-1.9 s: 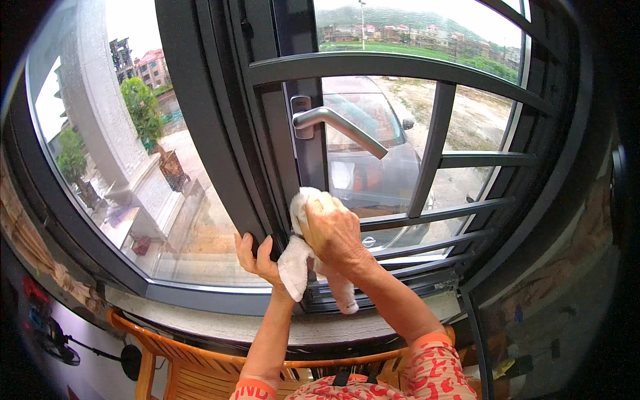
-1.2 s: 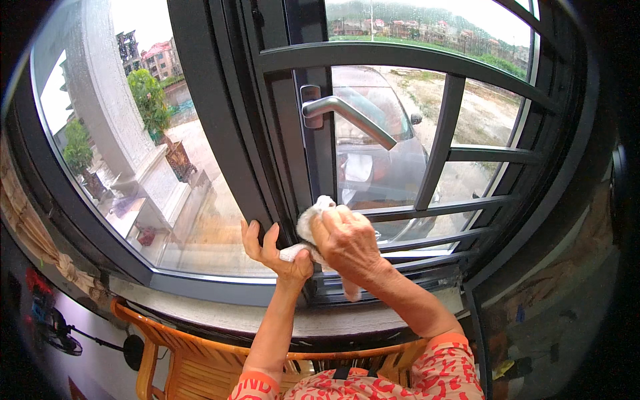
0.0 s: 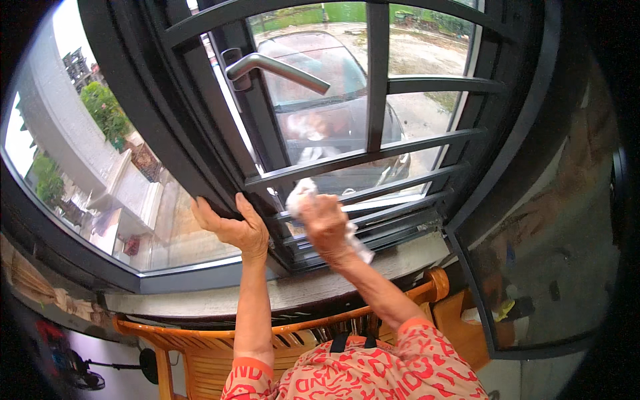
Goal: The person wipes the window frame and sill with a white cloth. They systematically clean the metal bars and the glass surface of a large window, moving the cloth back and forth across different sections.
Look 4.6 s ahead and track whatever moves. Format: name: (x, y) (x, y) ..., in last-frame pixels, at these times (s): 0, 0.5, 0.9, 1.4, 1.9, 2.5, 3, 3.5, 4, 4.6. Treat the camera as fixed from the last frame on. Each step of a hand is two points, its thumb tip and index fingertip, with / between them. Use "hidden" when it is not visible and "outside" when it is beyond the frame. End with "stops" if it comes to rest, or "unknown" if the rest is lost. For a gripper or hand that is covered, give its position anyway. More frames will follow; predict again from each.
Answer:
white cloth: (310, 205) (354, 197) (410, 197) (411, 202) (414, 205) (425, 208) (432, 200) (434, 198) (458, 174) (451, 192)
left hand: (239, 196)/(200, 199) (236, 195)/(197, 198) (232, 195)/(193, 199) (328, 199)/(313, 181) (349, 204)/(341, 196) (348, 203)/(338, 196) (345, 205)/(337, 196) stops
right hand: (307, 209)/(305, 201) (348, 202)/(361, 190) (413, 183)/(419, 173) (408, 193)/(417, 172) (419, 190)/(424, 173) (445, 179)/(454, 167) (444, 176)/(453, 168) (444, 175)/(451, 164) (455, 165)/(470, 149) (455, 165)/(468, 148)

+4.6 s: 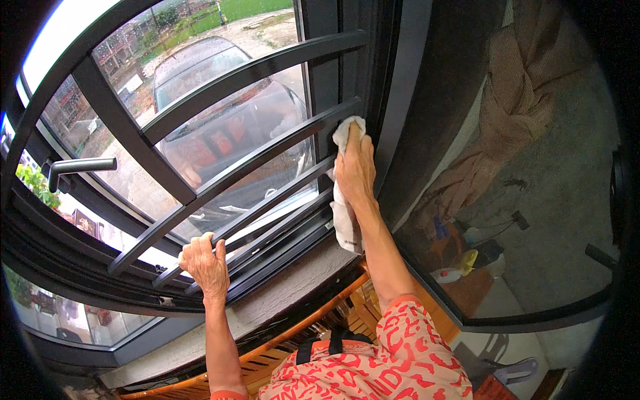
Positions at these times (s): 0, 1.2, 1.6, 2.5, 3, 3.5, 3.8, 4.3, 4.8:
white cloth: (344, 185) (334, 185) (324, 163) (334, 131) (343, 123) (345, 131) (337, 132) (341, 138) (338, 163)
left hand: (223, 242)/(211, 234) (224, 243)/(210, 236) (224, 244)/(210, 238) (283, 209)/(273, 200) stops
right hand: (341, 152)/(353, 126) (329, 172)/(332, 144) (324, 171)/(326, 148) (331, 116)/(337, 76) (343, 107)/(351, 72) (341, 127)/(350, 97) (331, 109)/(338, 72) (342, 106)/(368, 73) (340, 149)/(365, 122)

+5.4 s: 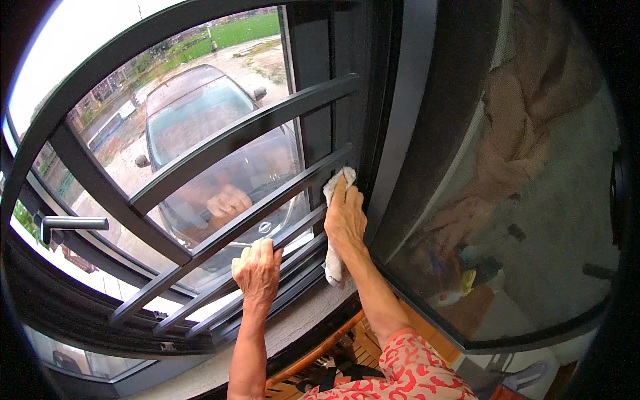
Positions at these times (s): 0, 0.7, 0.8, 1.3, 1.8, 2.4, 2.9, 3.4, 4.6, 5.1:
white cloth: (334, 210) (327, 235) (328, 230) (320, 236) (328, 236) (329, 248) (319, 248) (321, 254) (316, 251) (325, 250)
left hand: (280, 251)/(269, 245) (278, 255)/(268, 247) (278, 255)/(267, 247) (279, 254)/(267, 246) (279, 278)/(274, 265) (271, 299)/(259, 276) (272, 299)/(259, 275) (274, 300)/(259, 275) stops
right hand: (333, 202)/(344, 177) (330, 221)/(332, 196) (328, 222)/(329, 197) (327, 218)/(347, 195) (337, 218)/(341, 198) (331, 231)/(341, 214) (321, 248)/(318, 230) (319, 247)/(321, 227) (316, 236)/(324, 214) (337, 226)/(346, 208)

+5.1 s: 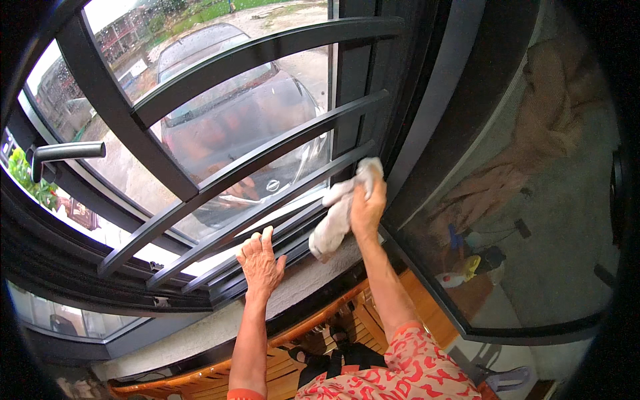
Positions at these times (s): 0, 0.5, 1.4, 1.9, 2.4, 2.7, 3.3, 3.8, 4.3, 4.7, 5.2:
white cloth: (340, 208) (330, 201) (300, 207) (276, 210) (287, 231) (256, 235) (254, 243) (243, 233) (191, 252) (197, 249) (176, 267)
left hand: (284, 258)/(269, 229) (290, 259)/(271, 227) (294, 254)/(277, 225) (293, 271)/(275, 253) (286, 298)/(277, 290) (283, 297)/(275, 289) (256, 249)/(252, 233) (254, 273)/(243, 239) (244, 281)/(236, 264) (194, 310)/(171, 310) (176, 298)/(140, 306)
right hand: (356, 184)/(367, 166) (347, 165)/(348, 150) (303, 204)/(290, 177) (286, 215)/(259, 194) (282, 207)/(266, 187) (244, 230)/(230, 216) (225, 228)/(215, 215) (245, 226)/(221, 204) (198, 258)/(170, 233) (199, 255)/(176, 251) (185, 267)/(166, 268)

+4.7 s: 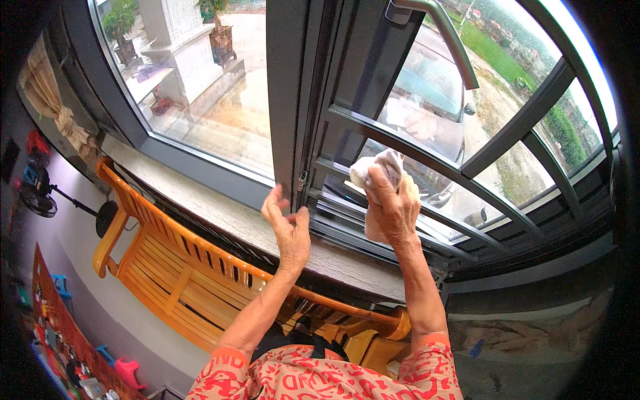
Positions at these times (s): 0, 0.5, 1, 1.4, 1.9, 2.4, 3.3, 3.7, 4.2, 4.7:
white cloth: (378, 183) (349, 174) (384, 191) (389, 189) (443, 219) (425, 211) (449, 260) (432, 255) (406, 253) (420, 246)
left hand: (305, 209)/(284, 187) (302, 186)/(266, 156) (304, 183)/(266, 156) (295, 180)/(258, 156) (299, 172)/(260, 143) (291, 166)/(253, 140) (344, 211)/(353, 199) stops
right hand: (367, 186)/(366, 166) (351, 181)/(343, 165) (378, 190)/(379, 172) (384, 196)/(382, 184) (438, 225)/(444, 208) (419, 217)/(423, 204) (463, 253)/(477, 259) (444, 248)/(461, 244) (419, 248)/(441, 240) (427, 241)/(447, 239)

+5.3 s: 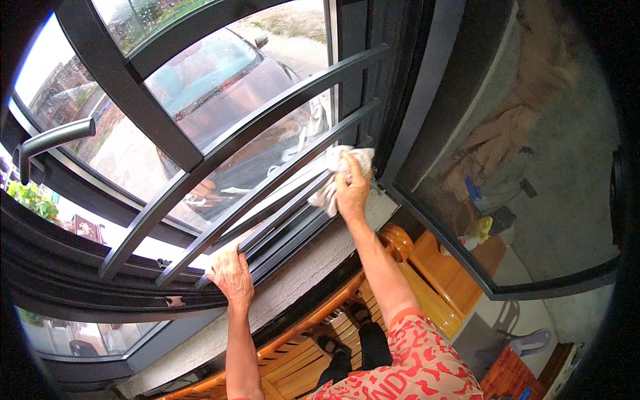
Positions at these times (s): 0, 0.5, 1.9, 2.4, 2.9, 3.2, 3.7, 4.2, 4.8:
white cloth: (338, 176) (329, 185) (264, 237) (238, 253) (224, 263) (239, 252) (252, 241) (229, 265) (277, 226)
left hand: (241, 255)/(235, 242) (244, 254)/(239, 240) (256, 275)/(226, 264) (262, 284)/(231, 277) (261, 285)/(241, 277) (261, 278)/(240, 269) (255, 290)/(235, 279) (248, 296)/(236, 286) (262, 294)/(248, 282)
right hand: (340, 175)/(342, 155) (329, 182)/(334, 159) (271, 241)/(243, 227) (247, 257)/(220, 251) (234, 273)/(209, 272) (247, 263)/(222, 260) (262, 249)/(238, 251) (237, 271)/(217, 274) (289, 232)/(265, 229)

